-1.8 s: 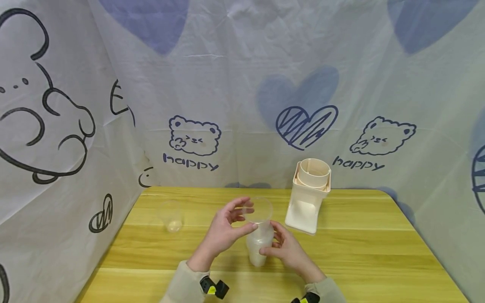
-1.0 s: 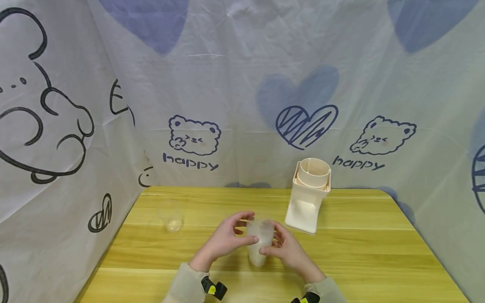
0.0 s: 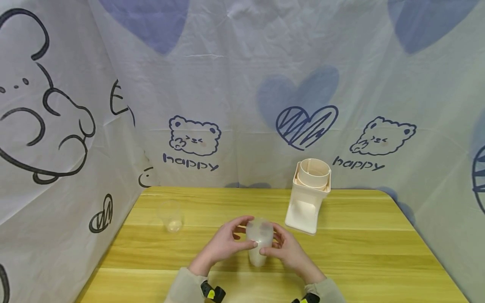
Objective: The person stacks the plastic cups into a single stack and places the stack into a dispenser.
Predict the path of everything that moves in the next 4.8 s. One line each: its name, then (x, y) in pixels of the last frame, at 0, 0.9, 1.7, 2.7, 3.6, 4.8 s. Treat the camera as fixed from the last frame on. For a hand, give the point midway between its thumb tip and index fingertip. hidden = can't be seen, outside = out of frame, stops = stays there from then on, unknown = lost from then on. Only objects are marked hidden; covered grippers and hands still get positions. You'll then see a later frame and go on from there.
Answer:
clear plastic cup: (172, 218) (172, 218) (172, 218) (172, 218) (172, 215) (204, 205)
left hand: (253, 225) (220, 212) (173, 201) (170, 205) (172, 205) (211, 194)

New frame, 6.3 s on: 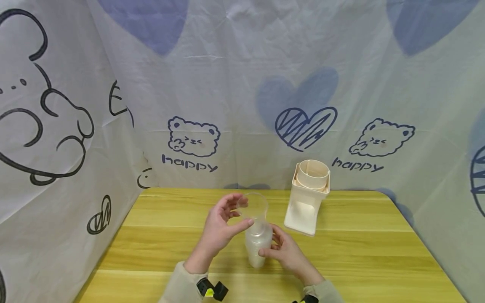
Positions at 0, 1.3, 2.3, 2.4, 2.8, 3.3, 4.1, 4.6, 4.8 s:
clear plastic cup: (254, 215) (257, 234) (258, 238) (258, 238) hidden hidden hidden hidden hidden
left hand: (246, 205) (252, 221) (252, 225) (252, 225) (252, 225) (252, 225) (250, 231) (251, 229) (254, 225)
right hand: (258, 232) (258, 231) (258, 231) (258, 231) (259, 231) (258, 230) (262, 231) (264, 230) (267, 227)

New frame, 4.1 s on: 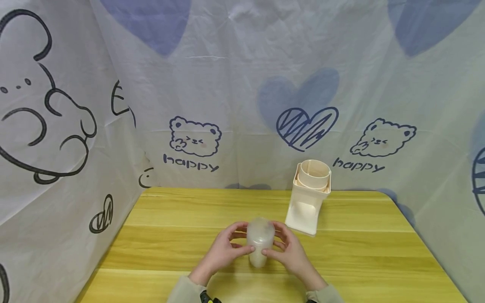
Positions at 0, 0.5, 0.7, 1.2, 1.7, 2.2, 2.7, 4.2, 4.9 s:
stack of clear plastic cups: (259, 243) (262, 241) (264, 240) (272, 228) (278, 214) (285, 197) (296, 177) (320, 147) (320, 156)
left hand: (251, 231) (253, 229) (255, 225) (262, 212) (267, 199) (274, 184) (284, 166) (304, 146) (306, 157)
right hand: (263, 231) (266, 230) (268, 227) (275, 215) (281, 199) (289, 183) (300, 164) (323, 135) (324, 142)

